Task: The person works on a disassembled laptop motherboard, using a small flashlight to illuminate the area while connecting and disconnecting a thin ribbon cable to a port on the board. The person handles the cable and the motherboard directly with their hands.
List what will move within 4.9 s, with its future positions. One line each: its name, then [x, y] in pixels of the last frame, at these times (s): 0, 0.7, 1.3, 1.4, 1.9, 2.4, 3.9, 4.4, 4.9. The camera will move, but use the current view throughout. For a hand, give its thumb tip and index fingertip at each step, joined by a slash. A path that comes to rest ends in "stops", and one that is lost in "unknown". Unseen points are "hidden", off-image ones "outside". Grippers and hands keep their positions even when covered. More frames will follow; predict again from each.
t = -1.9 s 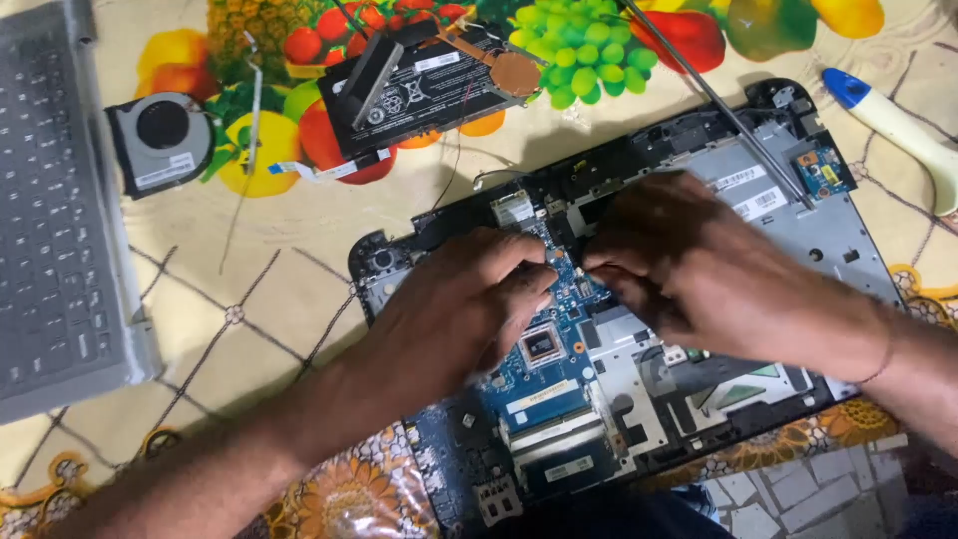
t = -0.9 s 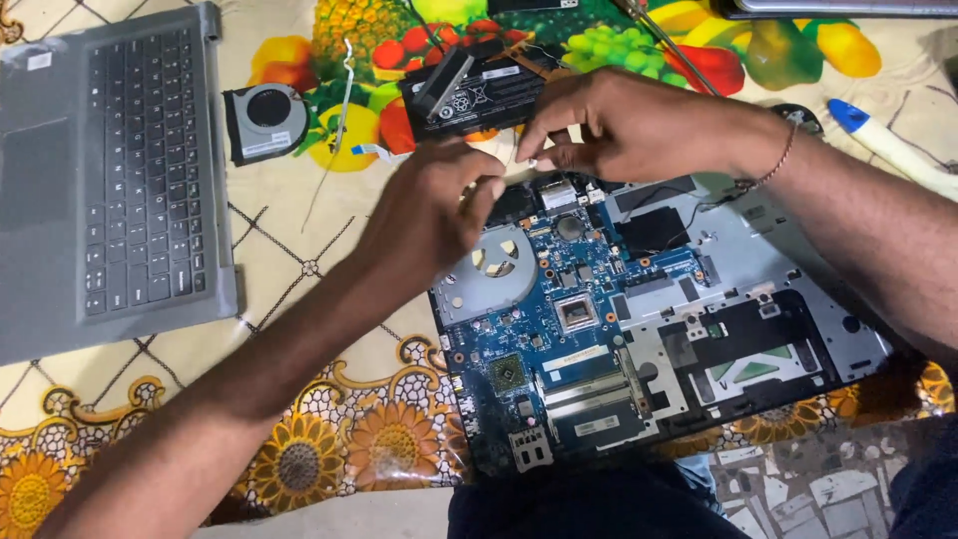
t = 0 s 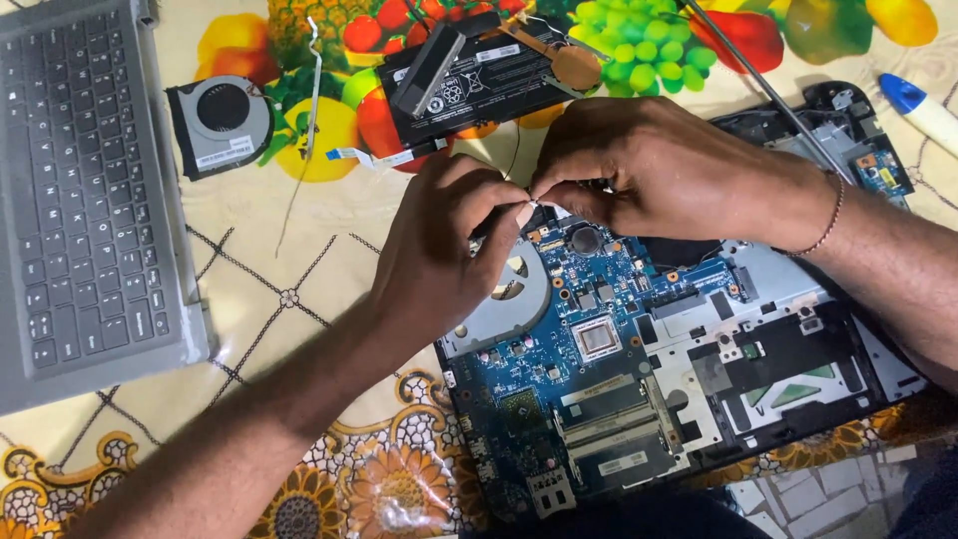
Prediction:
right hand: [554, 209]/[533, 197] [545, 221]/[534, 201] [563, 220]/[545, 214] [592, 209]/[564, 233] [563, 222]/[532, 214] [564, 228]/[530, 223] [563, 222]/[538, 214] [558, 213]/[529, 196] [553, 209]/[535, 196]

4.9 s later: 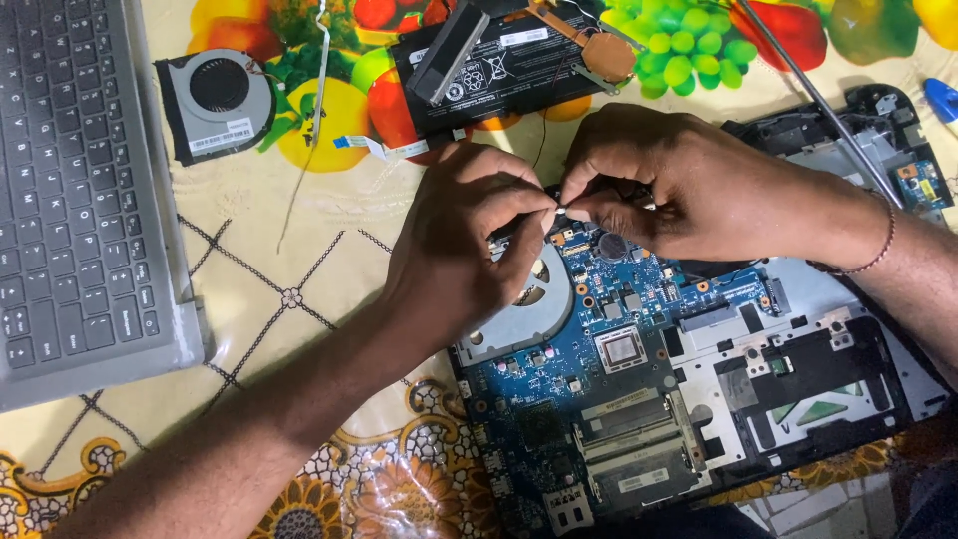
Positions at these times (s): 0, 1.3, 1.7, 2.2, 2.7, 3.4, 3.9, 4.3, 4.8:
open laptop base with blue motherboard: [686, 325] [692, 316] [716, 316] [762, 320] [754, 333] [775, 343] [785, 355] [781, 352] [776, 349]
small black speaker with thin wire and white plug: [555, 201] [556, 191] [571, 181] [627, 172] [651, 187] [686, 188] [709, 213] [701, 212] [695, 207]
left hand: [549, 210]/[547, 206] [469, 196]/[476, 215] [520, 178]/[479, 195] [563, 205]/[489, 197] [573, 233]/[492, 215] [574, 238]/[497, 218] [589, 273]/[510, 248] [599, 263]/[515, 245] [599, 258]/[515, 235]
right hand: [581, 213]/[562, 199] [687, 127]/[668, 130] [704, 120]/[701, 96] [774, 235]/[676, 212] [733, 260]/[644, 199] [808, 277]/[744, 217] [787, 314]/[732, 225] [765, 309]/[727, 230] [775, 300]/[704, 203]

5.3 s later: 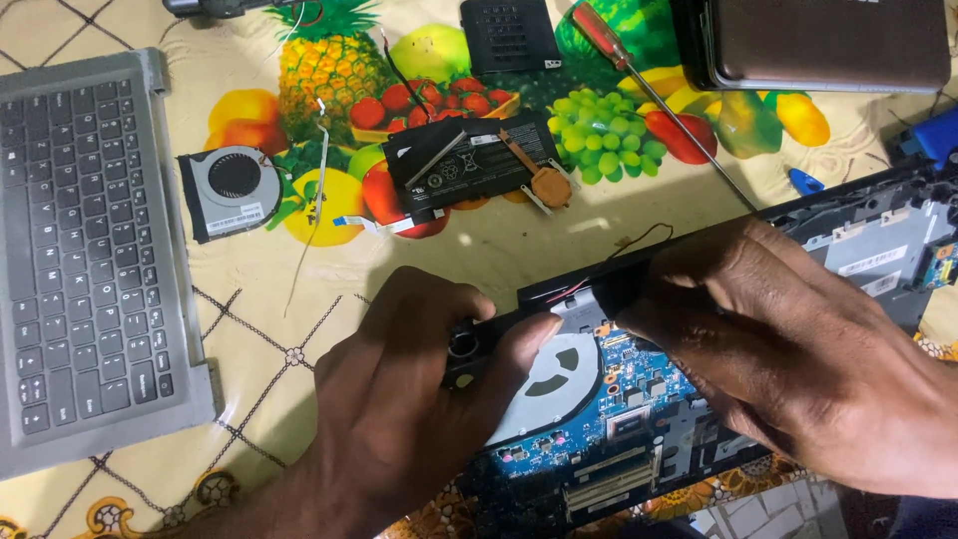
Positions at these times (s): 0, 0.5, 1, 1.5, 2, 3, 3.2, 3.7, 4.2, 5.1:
small black speaker with thin wire and white plug: [614, 289] [610, 282] [609, 274] [605, 273] [608, 270] [594, 273] [579, 280] [557, 280] [551, 282] hidden
left hand: [545, 331]/[481, 317] [539, 324]/[476, 308] [550, 346]/[474, 298] [546, 335]/[474, 302] [543, 327]/[470, 295] [511, 337]/[489, 257] [500, 347]/[482, 255] [493, 343]/[492, 322] [491, 344]/[475, 257] [502, 332]/[493, 296]
right hand: [678, 345]/[621, 300] [664, 344]/[628, 298] [645, 322]/[631, 272] [636, 315]/[623, 292] [643, 310]/[647, 281] [598, 342]/[616, 278] [574, 322]/[602, 288] [570, 322]/[587, 313] [560, 313]/[552, 285] [568, 317]/[532, 299]

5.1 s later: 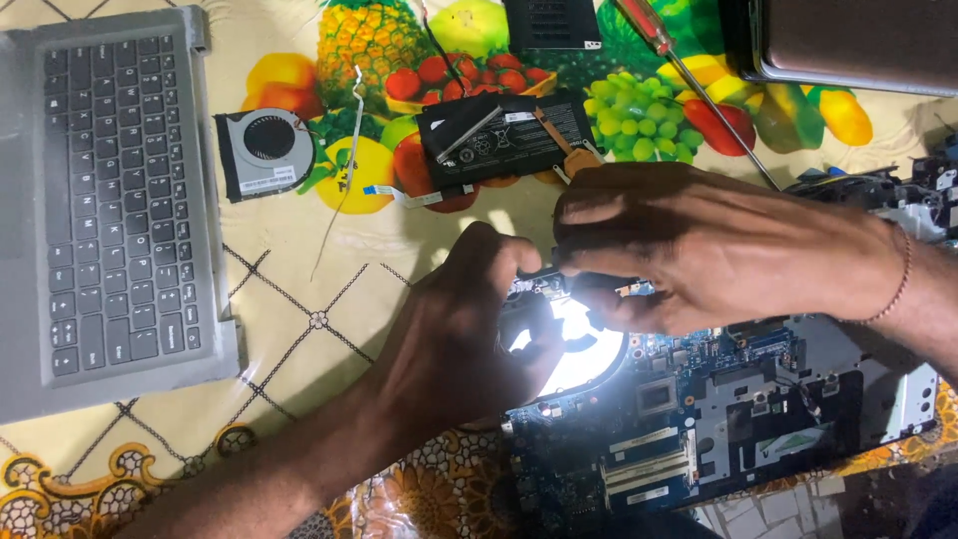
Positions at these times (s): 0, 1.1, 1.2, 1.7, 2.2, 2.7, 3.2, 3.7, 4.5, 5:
open laptop base with blue motherboard: [716, 371] [698, 356] [693, 357] [686, 354] stops
small black speaker with thin wire and white plug: hidden [606, 228] [602, 228] [596, 216] [592, 220] [591, 216] [579, 154] [552, 134] stops
left hand: [534, 308]/[530, 269] [527, 287]/[524, 249] [528, 289]/[524, 250] [523, 293]/[515, 252] [514, 291]/[509, 253] [515, 292]/[510, 255] [518, 293]/[512, 261] [523, 299]/[514, 262] [515, 288]/[513, 255] [563, 260]/[578, 246]
right hand: [599, 299]/[566, 278] [607, 221]/[616, 206] [595, 207]/[582, 173] [603, 195]/[588, 176] [599, 208]/[592, 185] [604, 190]/[588, 170] [588, 126]/[588, 115] [656, 152]/[629, 150] [636, 256]/[602, 243] [628, 258]/[591, 262]

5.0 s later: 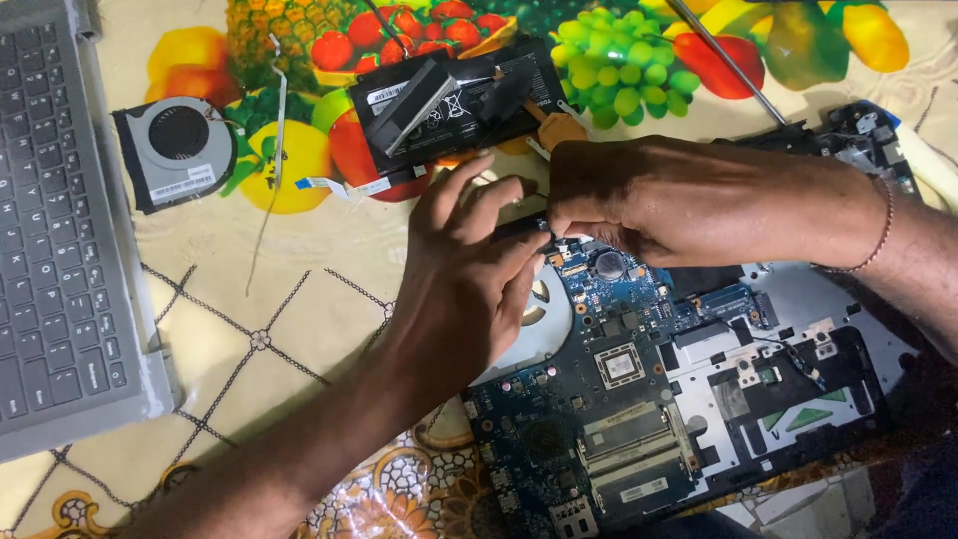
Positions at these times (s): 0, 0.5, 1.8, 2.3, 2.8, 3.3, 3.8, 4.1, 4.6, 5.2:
left hand: [532, 248]/[549, 231] [519, 260]/[554, 245] [509, 262]/[559, 249] [498, 273]/[559, 248] [504, 276]/[561, 257] [478, 258]/[519, 233] [456, 266]/[516, 229] [427, 262]/[463, 199] [417, 245]/[463, 189] [448, 229]/[475, 192]
right hand: [613, 236]/[569, 245] [591, 235]/[566, 238] [579, 248]/[552, 236] [590, 262]/[564, 250] [581, 265]/[571, 251] [645, 239]/[581, 229] [623, 274]/[578, 265] [593, 236]/[551, 226] [585, 251]/[557, 242] [615, 241]/[572, 227]

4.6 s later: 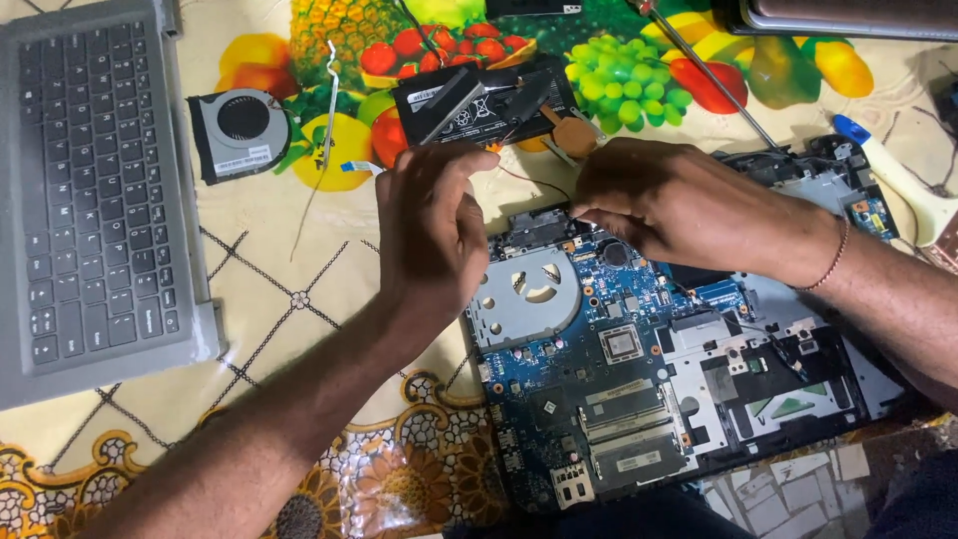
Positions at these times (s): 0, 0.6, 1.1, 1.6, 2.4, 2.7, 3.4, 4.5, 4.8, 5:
small black speaker with thin wire and white plug: [528, 96] [528, 96] [528, 96] [528, 96] [528, 96] [528, 96] [528, 96] [543, 177] [537, 220] [535, 223]
left hand: [446, 217]/[490, 167] [473, 206]/[500, 171] [460, 203]/[490, 158] [453, 191]/[478, 147] [463, 187]/[480, 145] [457, 189]/[478, 146] [465, 185]/[481, 158] [459, 205]/[473, 176] [475, 232]/[494, 219] [486, 237]/[495, 224]
right hand: [593, 230]/[569, 220] [618, 220]/[581, 207] [587, 222]/[578, 218] [530, 254]/[509, 242] [549, 239]/[528, 249] [552, 242]/[521, 254] [567, 256]/[509, 250] [559, 214]/[527, 166] [563, 245]/[535, 209] [567, 248]/[542, 215]

